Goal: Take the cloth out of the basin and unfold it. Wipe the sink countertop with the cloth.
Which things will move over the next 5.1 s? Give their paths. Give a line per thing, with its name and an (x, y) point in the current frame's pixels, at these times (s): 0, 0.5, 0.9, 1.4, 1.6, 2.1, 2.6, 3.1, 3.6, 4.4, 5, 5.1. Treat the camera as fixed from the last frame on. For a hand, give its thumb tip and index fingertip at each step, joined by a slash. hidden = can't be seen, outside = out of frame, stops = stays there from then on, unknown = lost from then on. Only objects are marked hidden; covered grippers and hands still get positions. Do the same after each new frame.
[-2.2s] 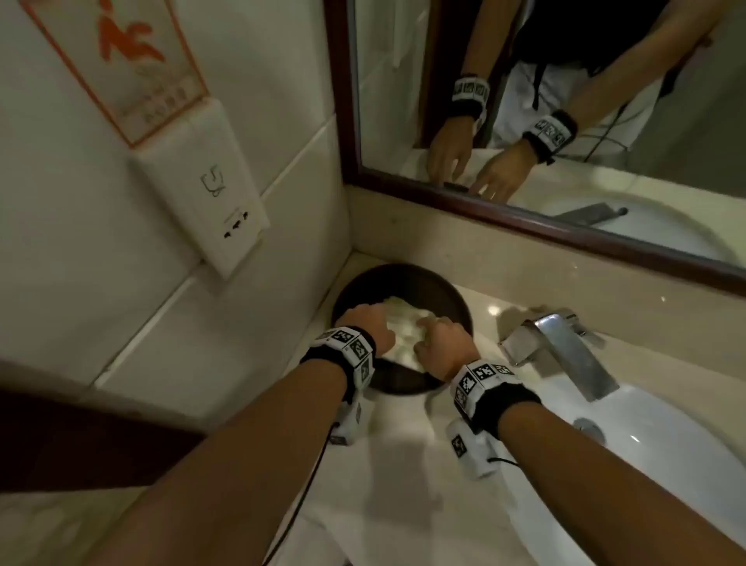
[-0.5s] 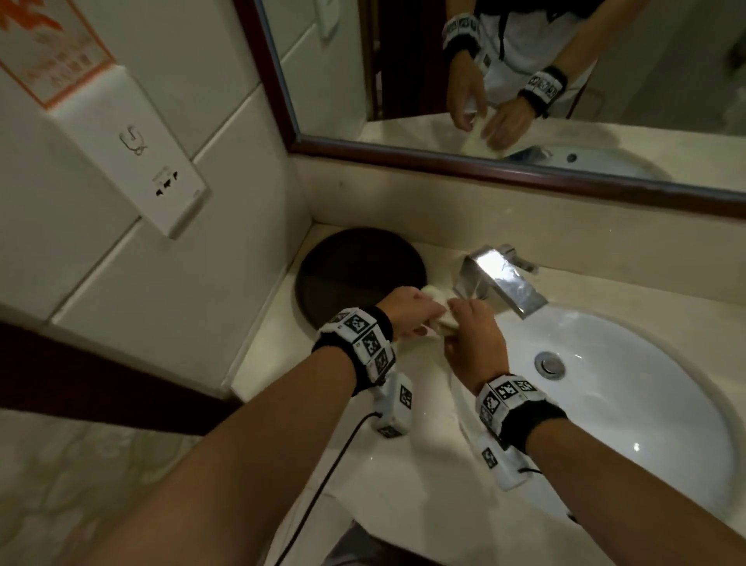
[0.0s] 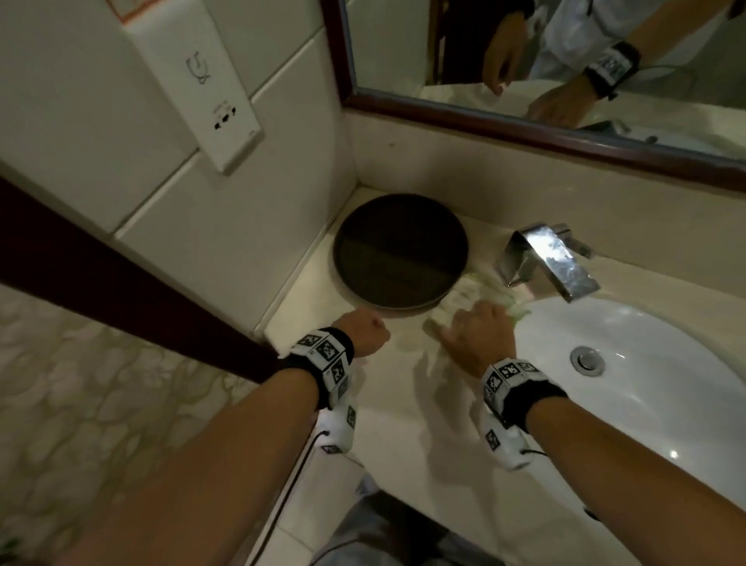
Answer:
white cloth with green trim: (476, 309) (477, 307) (472, 318) (442, 370) (442, 366) (421, 356) (328, 323) (324, 346) (310, 331) (421, 378) (401, 380) (403, 376)
left hand: (389, 333)/(384, 337) (372, 356)/(367, 320) (367, 360)/(371, 321) (359, 365)/(370, 326) (357, 368)/(370, 330) (305, 370)/(319, 349) (266, 385)/(274, 365) (257, 385)/(265, 373) (252, 388)/(255, 386) (333, 386)/(346, 359) (343, 382)/(355, 346) (342, 383)/(354, 347)
right hand: (438, 327)/(463, 328) (448, 318)/(461, 292) (440, 330)/(454, 301) (404, 385)/(426, 352) (408, 377)/(428, 346) (388, 366)/(407, 337) (299, 337)/(313, 307) (295, 369)/(306, 336) (280, 347)/(291, 316) (390, 390)/(403, 357) (363, 391)/(380, 359) (371, 388)/(387, 356)

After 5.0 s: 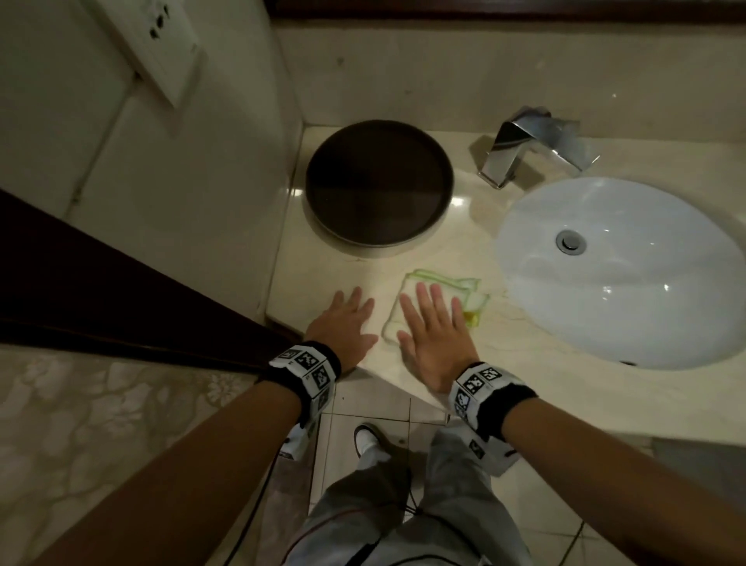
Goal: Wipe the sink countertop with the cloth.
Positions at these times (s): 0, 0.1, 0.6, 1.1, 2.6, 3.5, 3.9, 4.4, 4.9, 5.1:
white cloth with green trim: (435, 308) (436, 304) (475, 254) (431, 348) (510, 380) (529, 362) (476, 337) (493, 313) (486, 368) (513, 379)
left hand: (375, 333)/(372, 294) (375, 333)/(371, 295) (369, 335)/(371, 296) (373, 336)/(373, 296) (382, 352)/(371, 299) (380, 353)/(372, 299) (381, 353)/(372, 299) (381, 353)/(371, 299) (404, 334)/(397, 303) (452, 358)/(453, 319)
right hand: (402, 332)/(404, 297) (409, 327)/(409, 291) (443, 268)/(454, 238) (397, 372)/(405, 333) (470, 403)/(480, 360) (490, 376)/(507, 337) (425, 348)/(452, 313) (443, 324)/(467, 292) (445, 390)/(456, 352) (474, 405)/(482, 365)

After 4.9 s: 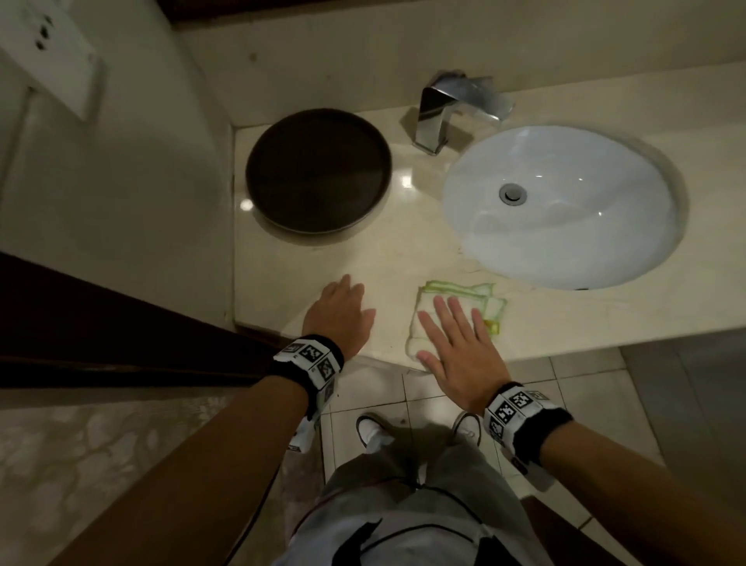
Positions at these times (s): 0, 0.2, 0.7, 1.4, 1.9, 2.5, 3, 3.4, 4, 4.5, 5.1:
white cloth with green trim: (456, 321) (481, 326) (578, 329) (569, 315) (601, 311) (528, 305) (627, 306) (543, 312) (690, 302) (638, 305) outside
left hand: (373, 308)/(360, 281) (422, 319)/(416, 284) (471, 345)/(459, 295) (470, 346)/(461, 293) (469, 348)/(460, 293) (468, 347)/(457, 292) (470, 348)/(460, 293) (472, 345)/(461, 292) (483, 313)/(477, 296) (603, 313)/(599, 287) (672, 322)/(660, 274)
right hand: (422, 351)/(426, 315) (452, 358)/(452, 320) (525, 347)/(538, 311) (533, 345)/(529, 304) (553, 328)/(560, 289) (501, 337)/(490, 302) (584, 328)/(579, 289) (501, 335)/(502, 299) (647, 315)/(651, 280) (597, 332)/(598, 293) outside

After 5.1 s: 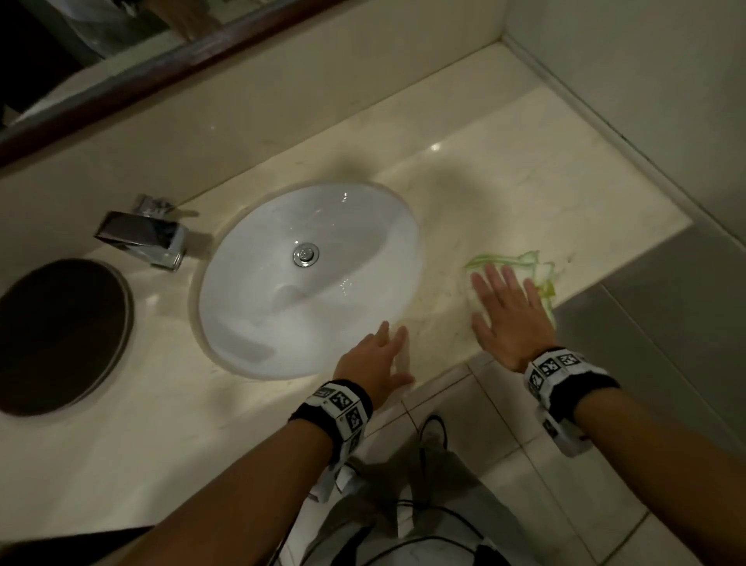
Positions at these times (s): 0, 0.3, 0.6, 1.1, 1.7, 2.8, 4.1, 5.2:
white cloth with green trim: (512, 289) (495, 300) (452, 323) (542, 273) (472, 312) (446, 302) (506, 288) (596, 241)
left hand: (415, 374)/(402, 322) (417, 373)/(404, 321) (418, 371)/(407, 324) (417, 373)/(404, 321) (416, 371)/(403, 321) (404, 384)/(387, 332) (403, 388)/(388, 332) (487, 318)/(475, 271)
right hand: (477, 315)/(479, 275) (453, 328)/(458, 288) (419, 363)/(415, 321) (511, 295)/(508, 259) (439, 352)/(433, 309) (422, 343)/(408, 307) (476, 316)/(473, 278) (560, 264)/(555, 232)

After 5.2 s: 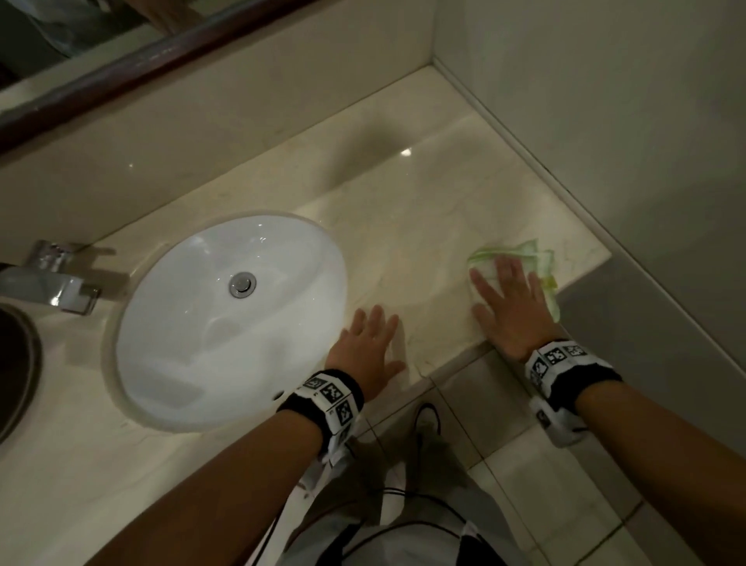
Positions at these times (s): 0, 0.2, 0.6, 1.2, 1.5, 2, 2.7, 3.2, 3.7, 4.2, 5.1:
white cloth with green trim: (513, 280) (474, 298) (455, 305) (508, 281) (463, 301) (573, 251) (474, 291) (550, 245) (434, 280) (549, 226) (500, 237)
right hand: (477, 305)/(477, 268) (437, 334)/(435, 295) (430, 350)/(415, 313) (466, 309)/(462, 278) (440, 346)/(426, 308) (546, 274)/(538, 242) (458, 336)/(440, 303) (519, 266)/(521, 232) (414, 321)/(402, 287) (517, 243)/(519, 211) (477, 262)/(471, 231)

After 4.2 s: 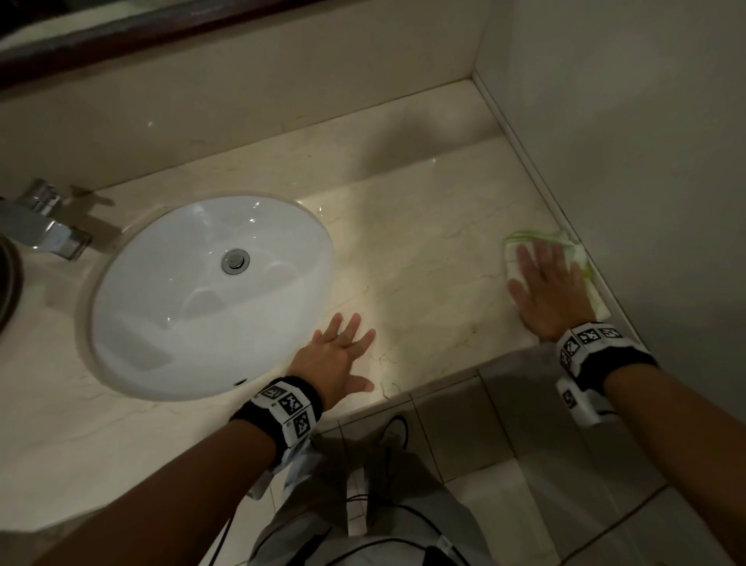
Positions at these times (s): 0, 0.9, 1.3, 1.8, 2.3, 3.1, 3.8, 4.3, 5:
white cloth with green trim: (551, 271) (498, 272) (528, 264) (414, 288) (463, 260) (361, 288) (355, 311) (358, 247) (450, 223)
left hand: (374, 383)/(374, 328) (374, 382)/(374, 326) (374, 382)/(374, 326) (366, 378)/(370, 325) (336, 364)/(328, 315) (325, 358)/(307, 338) (326, 357)/(306, 344) (329, 348)/(306, 343) (381, 326)/(359, 280)
right hand: (514, 281)/(524, 249) (468, 292)/(470, 258) (485, 274)/(501, 242) (389, 320)/(385, 286) (429, 268)/(441, 240) (341, 324)/(333, 294) (334, 353)/(326, 317) (336, 281)/(327, 252) (419, 244)/(420, 210)

